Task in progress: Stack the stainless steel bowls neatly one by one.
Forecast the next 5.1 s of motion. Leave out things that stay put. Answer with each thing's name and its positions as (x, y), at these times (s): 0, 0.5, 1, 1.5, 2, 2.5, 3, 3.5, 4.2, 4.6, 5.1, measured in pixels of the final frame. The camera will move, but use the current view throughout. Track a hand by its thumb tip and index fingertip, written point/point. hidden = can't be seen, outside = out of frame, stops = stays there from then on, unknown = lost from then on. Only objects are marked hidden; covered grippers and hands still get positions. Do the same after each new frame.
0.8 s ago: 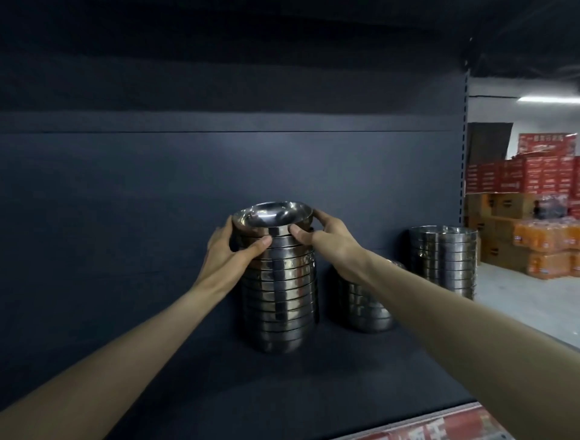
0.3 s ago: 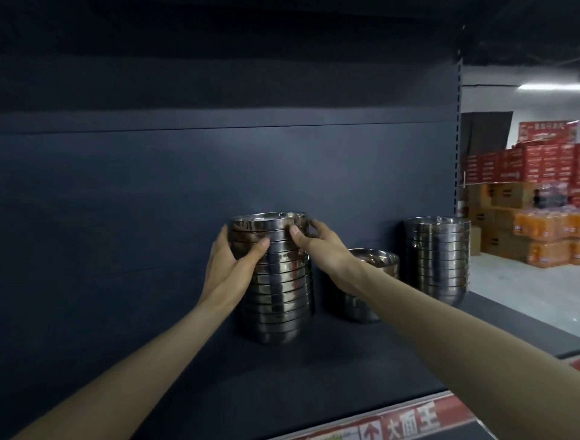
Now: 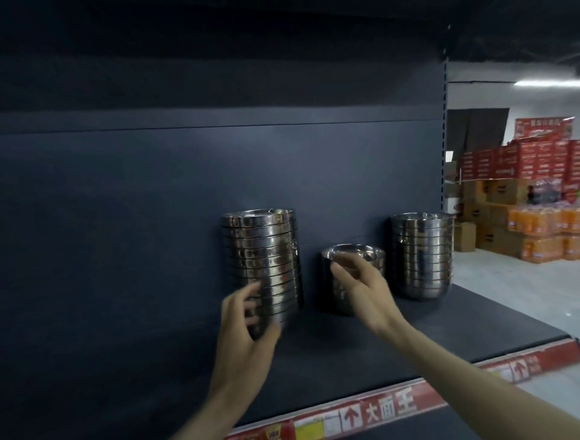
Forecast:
short stack of steel bowls: (353, 277) (353, 277) (357, 277) (343, 283) (336, 282) stops
medium stack of steel bowls: (422, 255) (422, 255) (422, 255) (422, 255) (422, 255) (422, 255) (424, 254) (406, 260) (397, 262) stops
left hand: (278, 321)/(264, 285) (369, 317)/(333, 292) (360, 310)/(345, 296) (363, 317)/(327, 294) (358, 328)/(350, 325) (436, 313)/(401, 291) (435, 302)/(391, 274) (445, 314)/(384, 282) (358, 333)/(375, 322) (262, 312)/(272, 318) (268, 303)/(272, 318)
right hand: (333, 266)/(331, 257) (375, 298)/(393, 281) (362, 302)/(378, 282) (357, 310)/(359, 289) (368, 304)/(370, 286) (447, 288)/(461, 276) (443, 297)/(439, 268) (439, 298)/(429, 272) (427, 281)/(430, 278) (331, 322)/(334, 325) (326, 300)/(325, 306)

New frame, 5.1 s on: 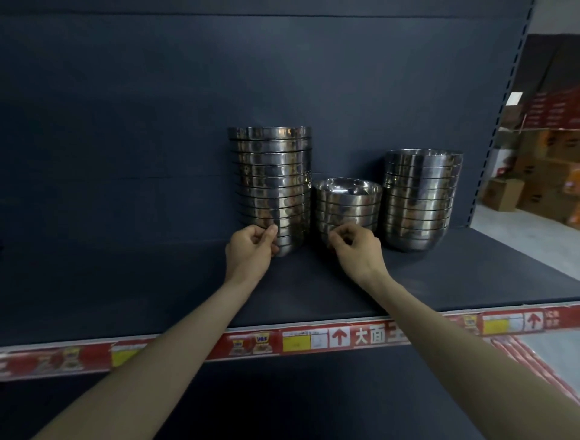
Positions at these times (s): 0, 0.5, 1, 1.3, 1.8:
left hand: (272, 226)/(275, 241) (350, 243)/(359, 249) (412, 239)/(419, 232) (409, 241)/(407, 226) (402, 254)/(410, 240)
right hand: (334, 231)/(332, 237) (441, 228)/(428, 231) (440, 225)/(438, 224) (416, 229)/(422, 223) (413, 238)/(418, 235)

